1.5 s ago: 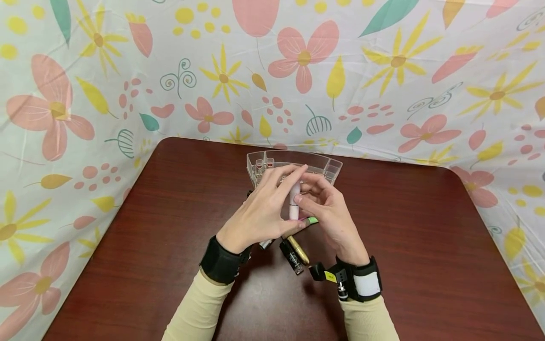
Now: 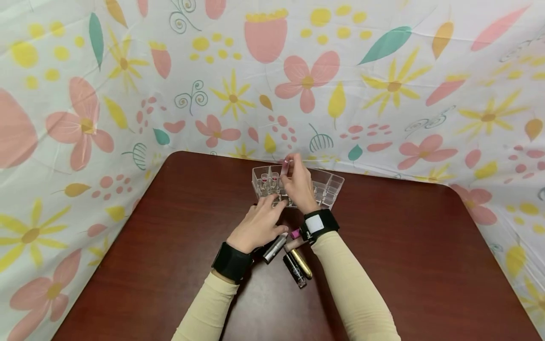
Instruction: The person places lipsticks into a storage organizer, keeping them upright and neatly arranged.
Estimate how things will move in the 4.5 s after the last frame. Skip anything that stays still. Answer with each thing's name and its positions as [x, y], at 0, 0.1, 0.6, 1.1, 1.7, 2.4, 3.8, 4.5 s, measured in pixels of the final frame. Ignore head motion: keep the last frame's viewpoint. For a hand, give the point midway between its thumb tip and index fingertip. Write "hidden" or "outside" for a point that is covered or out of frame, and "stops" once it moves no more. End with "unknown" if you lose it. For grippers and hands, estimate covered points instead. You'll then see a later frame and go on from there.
left hand: [295, 214] [294, 214] [294, 216] [294, 217] [294, 216] [294, 215] [284, 207] [281, 238]
right hand: [293, 167] [291, 169] [291, 174] [293, 175] [294, 177] [296, 176] [323, 213] [289, 229]

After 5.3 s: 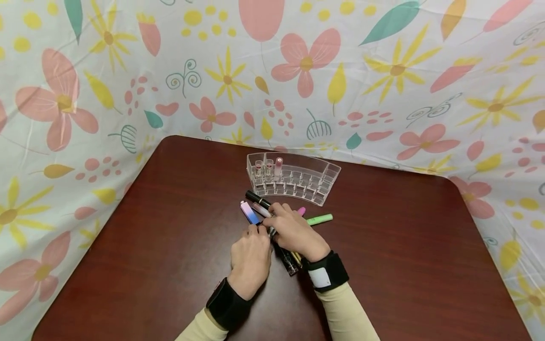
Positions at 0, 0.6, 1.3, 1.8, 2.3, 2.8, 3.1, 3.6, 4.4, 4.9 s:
silver lipstick: [272, 232] [277, 220] [303, 204] [299, 200] [298, 194] [297, 191] [298, 191] [294, 195] [289, 195] [287, 200]
left hand: [272, 240] [283, 223] [304, 204] [297, 201] [298, 197] [300, 198] [306, 198] [306, 195] [299, 193] [299, 199]
right hand: [279, 232] [289, 218] [317, 207] [314, 203] [315, 196] [317, 189] [316, 181] [309, 179] [301, 184] [296, 191]

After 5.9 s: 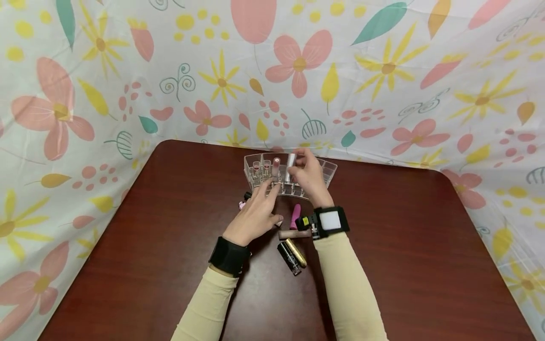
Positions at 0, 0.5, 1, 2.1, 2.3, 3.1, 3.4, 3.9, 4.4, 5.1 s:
left hand: [290, 199] [289, 204] [290, 206] [288, 192] [281, 192] [272, 189] [280, 196] [293, 230] [291, 248] [293, 252]
right hand: [298, 161] [296, 160] [293, 167] [335, 181] [335, 189] [332, 193] [330, 197] [317, 228] [305, 256] [302, 267]

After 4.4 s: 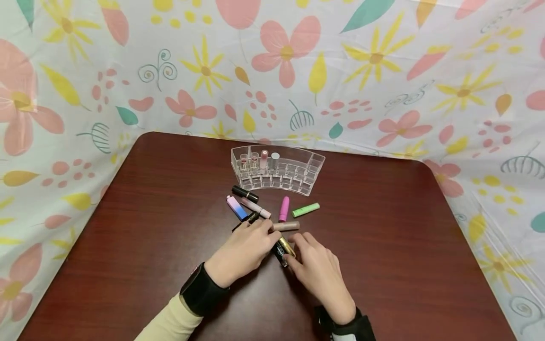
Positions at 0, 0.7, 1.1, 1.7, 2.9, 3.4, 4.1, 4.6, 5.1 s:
black lipstick with clear cap: [280, 253] [279, 254] [281, 246] [282, 196] [281, 199] [282, 199] stops
gold lipstick: [287, 246] [284, 240] stops
left hand: [281, 242] [282, 246] [284, 240] [283, 196] [281, 197] [283, 197] [282, 196] [299, 196] [304, 198]
right hand: [295, 249] [291, 260] [294, 250] [299, 196] [295, 200] [295, 201] [295, 200] [303, 185] [296, 187]

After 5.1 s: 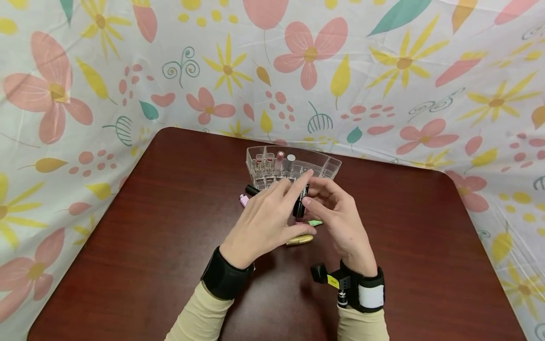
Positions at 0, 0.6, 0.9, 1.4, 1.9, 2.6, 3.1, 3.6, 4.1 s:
black lipstick with clear cap: [301, 199] [302, 201] [301, 199] [300, 198] [297, 198] [303, 163] [301, 163] stops
left hand: [321, 202] [315, 200] [315, 198] [314, 197] [308, 197] [301, 211] stops
right hand: [313, 191] [314, 188] [312, 191] [309, 192] [304, 192] [313, 155] [308, 158] [306, 164] [308, 165]

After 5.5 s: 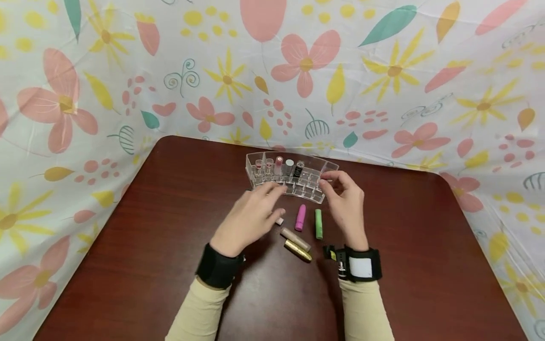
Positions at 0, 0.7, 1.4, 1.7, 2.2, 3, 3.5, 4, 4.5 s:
pink and blue gradient lipstick: [249, 210] [249, 210] [249, 210] [249, 210] [249, 208] [246, 208] [256, 194] [274, 190] [277, 196]
left hand: [294, 199] [264, 184] [263, 185] [260, 187] [256, 193] [255, 202] [256, 185] [279, 185] [288, 191]
right hand: [330, 179] [346, 192] [333, 192] [294, 200] [256, 204] [259, 211] [264, 196] [285, 190] [286, 189]

